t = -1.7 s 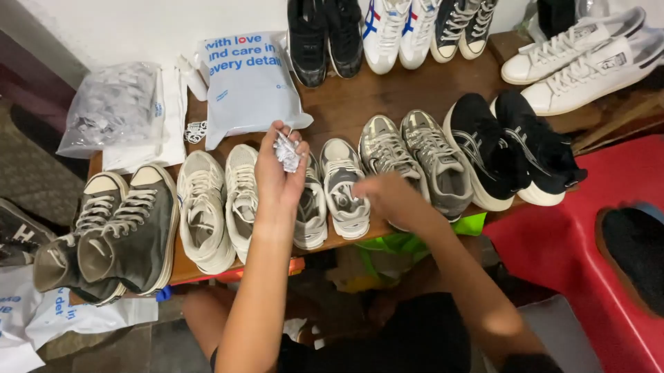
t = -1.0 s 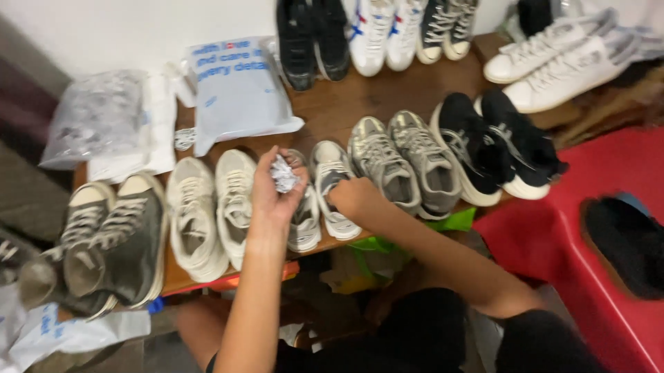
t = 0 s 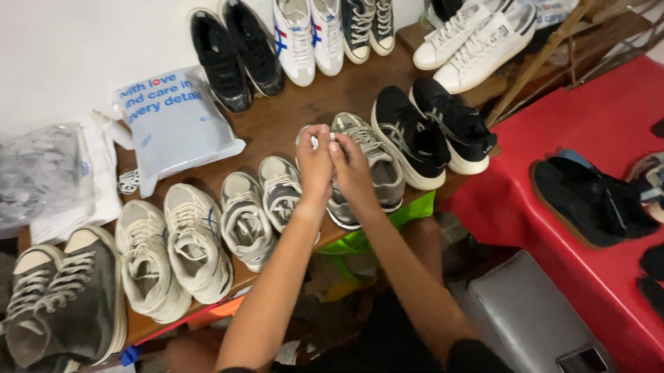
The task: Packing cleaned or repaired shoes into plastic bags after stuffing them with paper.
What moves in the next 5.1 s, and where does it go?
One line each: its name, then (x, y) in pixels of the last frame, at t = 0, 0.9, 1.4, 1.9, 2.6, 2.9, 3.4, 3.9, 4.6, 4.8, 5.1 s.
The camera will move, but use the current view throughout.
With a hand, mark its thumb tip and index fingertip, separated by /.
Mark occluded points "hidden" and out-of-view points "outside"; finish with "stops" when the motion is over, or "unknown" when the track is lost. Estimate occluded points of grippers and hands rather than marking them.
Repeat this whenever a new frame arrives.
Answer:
handful of small white sachets: (317, 141) (301, 144) (294, 161) (285, 168) (266, 184) (255, 185) (233, 189) (203, 209) (176, 229) (175, 230) (169, 232)
left hand: (319, 128)/(324, 129) (280, 134)/(283, 125) (276, 145)/(280, 137) (275, 146)/(284, 142) (260, 159)/(269, 157) (248, 162)/(259, 160) (242, 178)/(249, 180) (213, 201)/(220, 202) (184, 220)/(192, 217) (183, 220)/(192, 217) (176, 224)/(187, 221)
right hand: (335, 143)/(332, 135) (313, 129)/(309, 130) (323, 131)/(316, 136) (382, 162)/(376, 161) (334, 183)/(336, 171) (334, 168)/(342, 172) (288, 205)/(287, 197) (278, 201)/(283, 198) (203, 241)/(220, 216) (204, 249)/(221, 216) (224, 201)/(228, 200)

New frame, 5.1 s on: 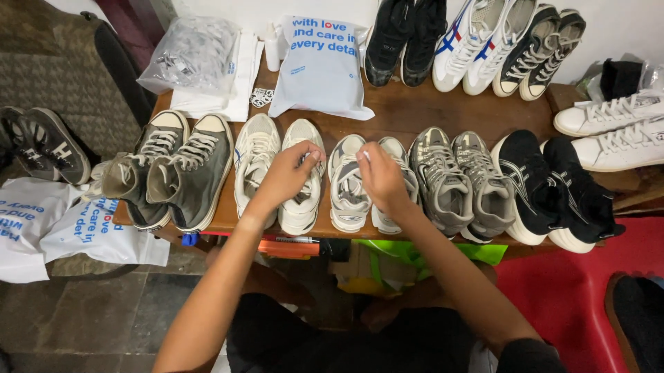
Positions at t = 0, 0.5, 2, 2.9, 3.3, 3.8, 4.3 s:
handful of small white sachets: (307, 156) (297, 170) (225, 174) (232, 180) (245, 179) (242, 187) hidden
left hand: (318, 153)/(324, 156) (312, 165)/(318, 167) (217, 154)/(235, 160) (231, 155)/(242, 151) (240, 153)/(246, 154) (230, 156)/(242, 156) (233, 149)/(245, 149)
right hand: (357, 156)/(358, 156) (352, 197)/(347, 194) (279, 165)/(275, 161) (234, 165)/(233, 165) (199, 150)/(195, 143) (132, 114)/(158, 135) (99, 162)/(90, 155)

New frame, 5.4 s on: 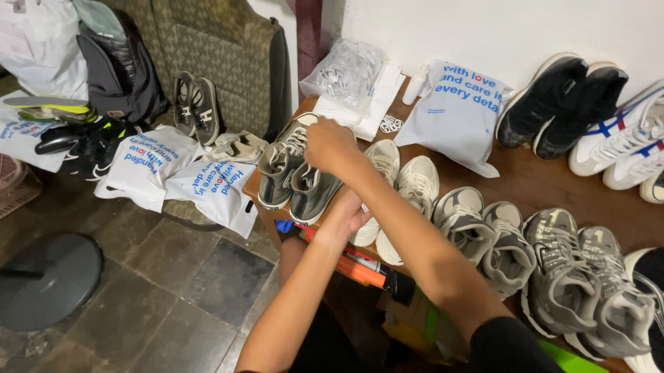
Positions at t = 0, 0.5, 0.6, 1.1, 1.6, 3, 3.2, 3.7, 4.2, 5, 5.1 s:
handful of small white sachets: (365, 207) (368, 203) (371, 196) (413, 164) (402, 141) hidden hidden hidden hidden hidden hidden
left hand: (368, 169)/(378, 171) (370, 168)/(379, 169) (370, 170)/(379, 171) (397, 155)/(406, 158) (394, 148)/(397, 129) (391, 191)/(394, 179) (392, 191)/(397, 180) (391, 200)/(394, 181) (389, 201)/(394, 177) (400, 193)/(402, 182) (400, 190)/(402, 179)
right hand: (310, 156)/(317, 151) (321, 163)/(310, 176) (327, 149)/(314, 146) (426, 148)/(419, 134) (412, 123)/(399, 125) (329, 80)/(327, 82) (332, 75)/(326, 74) (324, 86)/(322, 84) (328, 84)/(318, 85) (407, 79)/(421, 78) (414, 74)/(424, 68)

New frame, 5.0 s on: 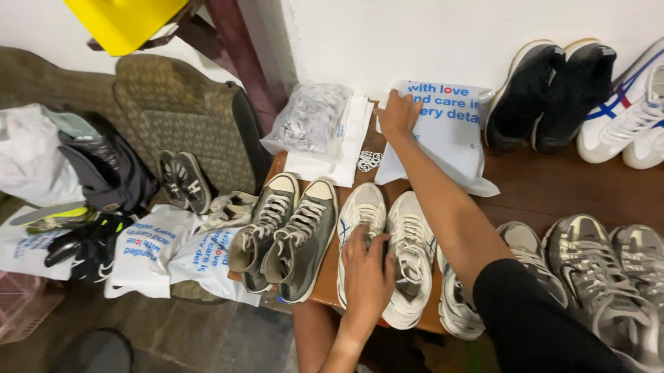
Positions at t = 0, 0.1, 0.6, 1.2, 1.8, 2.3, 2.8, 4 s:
small white spray bottle: (382, 117) (383, 111) (504, 149) outside outside outside outside (587, 365)
left hand: (388, 253)/(387, 238) (387, 250)/(387, 235) (387, 254)/(387, 238) (439, 306)/(440, 297) (433, 293)/(438, 288) (436, 296)/(440, 289) (441, 303)/(447, 294) (437, 322)/(397, 291)
right hand: (374, 109)/(388, 104) (380, 103)/(389, 94) (517, 128)/(514, 87) outside outside outside outside (557, 365)/(570, 320)

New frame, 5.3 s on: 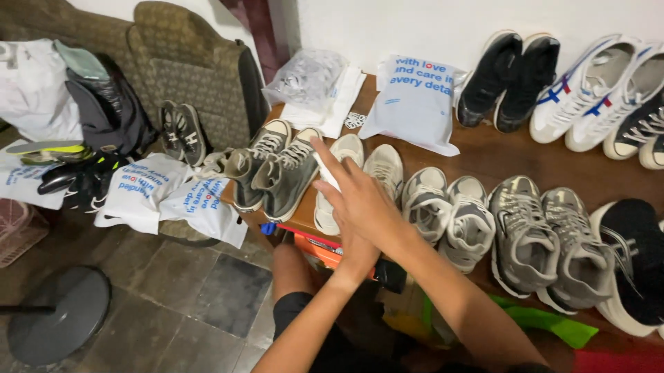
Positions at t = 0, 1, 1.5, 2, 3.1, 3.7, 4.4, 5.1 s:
small white spray bottle: (326, 172) (319, 77) (375, 73) stops
left hand: (375, 221)/(370, 212) (373, 216)/(360, 199) (352, 208)/(349, 192) (352, 207)/(350, 193) (350, 211)/(348, 200) (352, 212)/(349, 202) (358, 206)/(350, 201) (340, 118)/(337, 117)
right hand: (318, 184)/(311, 139) (307, 91)/(322, 61) (372, 70)/(381, 51) (377, 65)/(377, 56) (472, 130)/(470, 117) (520, 286)/(538, 269) (524, 286)/(538, 271) (386, 114)/(384, 110)

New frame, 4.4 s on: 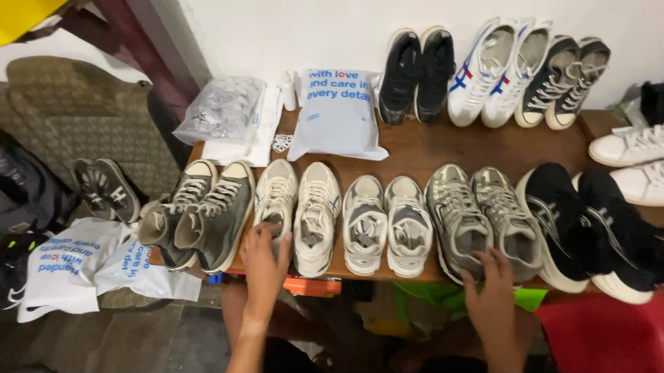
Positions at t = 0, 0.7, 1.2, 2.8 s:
left hand: (288, 236)/(282, 231) (265, 140)/(262, 140) (249, 134)/(249, 138) (246, 132)/(248, 112)
right hand: (465, 272)/(474, 254) (301, 132)/(298, 128) (278, 132)/(274, 132) (254, 108)/(250, 98)

